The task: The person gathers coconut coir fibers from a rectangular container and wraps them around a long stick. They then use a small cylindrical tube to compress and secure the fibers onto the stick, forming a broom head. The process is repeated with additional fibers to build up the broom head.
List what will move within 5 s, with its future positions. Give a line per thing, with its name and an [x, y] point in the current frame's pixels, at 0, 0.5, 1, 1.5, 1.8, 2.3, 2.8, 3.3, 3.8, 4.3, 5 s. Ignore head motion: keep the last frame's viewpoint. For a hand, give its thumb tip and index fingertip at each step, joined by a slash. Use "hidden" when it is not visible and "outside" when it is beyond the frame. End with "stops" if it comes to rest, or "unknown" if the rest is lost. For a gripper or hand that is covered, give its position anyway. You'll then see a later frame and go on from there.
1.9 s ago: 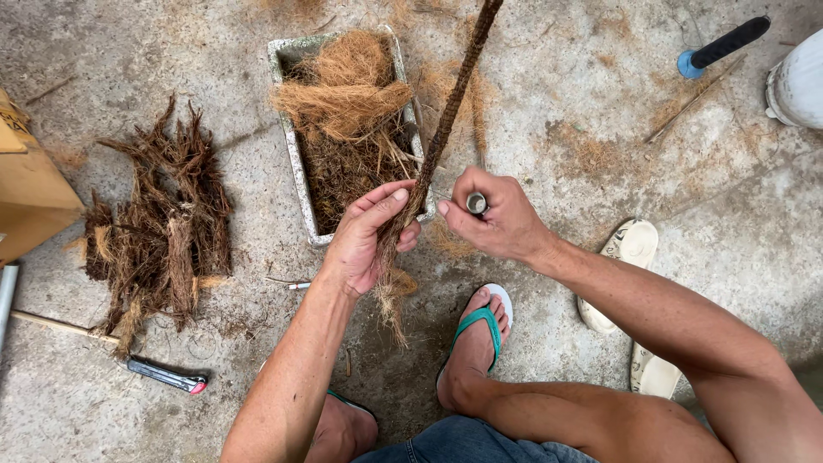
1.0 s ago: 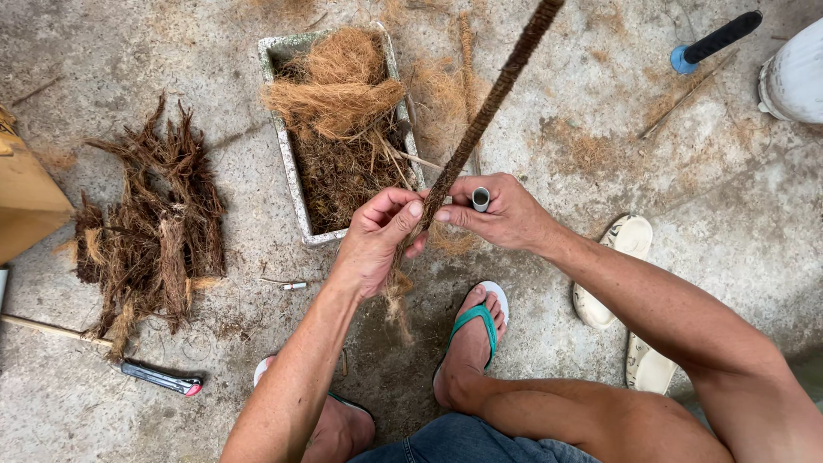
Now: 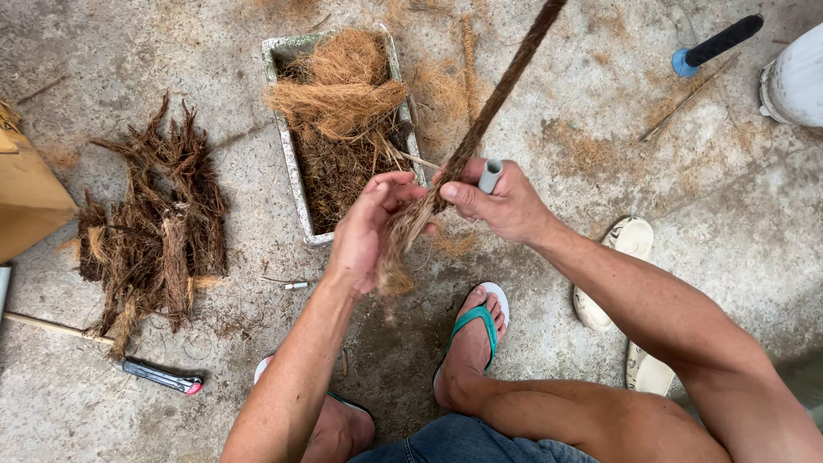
long stick wrapped in brown coir fiber: [486, 116] [522, 106] [520, 101] [518, 98] [519, 95] [527, 95] [528, 92] [529, 94] [528, 96] [526, 96] [520, 91]
small gray plastic tube: [489, 177] [538, 143] [529, 153] [513, 168] [509, 170] [508, 169] [507, 170] [507, 169] [512, 164] [511, 165] [500, 171]
left hand: [385, 192]/[412, 183] [413, 254]/[434, 197] [396, 227]/[406, 222] [430, 225]/[434, 212] [435, 226]/[425, 221] [432, 217]/[419, 215] [425, 211]/[429, 177] [416, 210]/[425, 187] [408, 249]/[436, 186] [423, 235]/[435, 198] [433, 231]/[431, 199]
right hand: [450, 191]/[467, 207] [500, 155]/[490, 157] [489, 171]/[470, 168] [477, 186]/[498, 196] [470, 190]/[482, 197] [469, 187]/[497, 198] [467, 187]/[493, 196] [467, 187]/[491, 199] [473, 180]/[502, 190] [471, 179]/[503, 189] [459, 190]/[483, 204]

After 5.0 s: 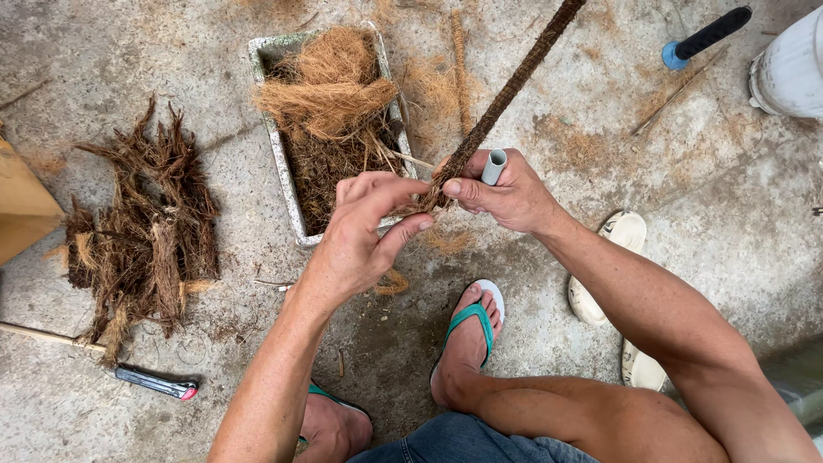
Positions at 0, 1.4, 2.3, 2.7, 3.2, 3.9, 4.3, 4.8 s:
long stick wrapped in brown coir fiber: [512, 87] [495, 89] [487, 94] [481, 96] [498, 96] [521, 94] [510, 94] [513, 95]
small gray plastic tube: [492, 168] [486, 179] [484, 189] [481, 195] [484, 185] [494, 176] [490, 178] [484, 186]
left hand: [427, 229]/[424, 197] [425, 204]/[423, 196] [427, 207]/[423, 213] [427, 205]/[422, 210] [417, 197]/[424, 211] [428, 204]/[404, 183] [430, 213]/[436, 182] [424, 207]/[421, 203]
right hand: [452, 187]/[477, 201] [449, 198]/[471, 208] [443, 209]/[465, 222] [440, 232]/[468, 220] [438, 209]/[467, 211] [451, 194]/[455, 195] [451, 195]/[469, 202] [444, 208]/[470, 212]

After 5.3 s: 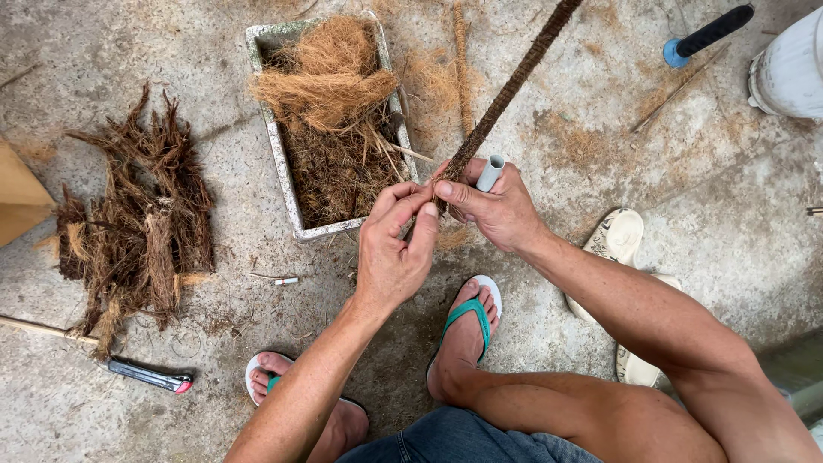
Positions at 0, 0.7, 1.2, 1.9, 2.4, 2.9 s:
long stick wrapped in brown coir fiber: [511, 87] [510, 85] [538, 88] [532, 76] [470, 33] [391, 77]
small gray plastic tube: [489, 175] [477, 179] [475, 178] [467, 179] [462, 184] [414, 221]
left hand: [431, 209]/[432, 190] [431, 212]/[425, 187] [427, 211]/[420, 179] [422, 208]/[420, 192] [396, 204]/[389, 200] [350, 199]/[340, 192]
right hand: [446, 187]/[458, 200] [433, 194]/[451, 207] [436, 185]/[451, 214] [426, 185]/[434, 210] [433, 192]/[430, 188] [392, 236]/[401, 229]

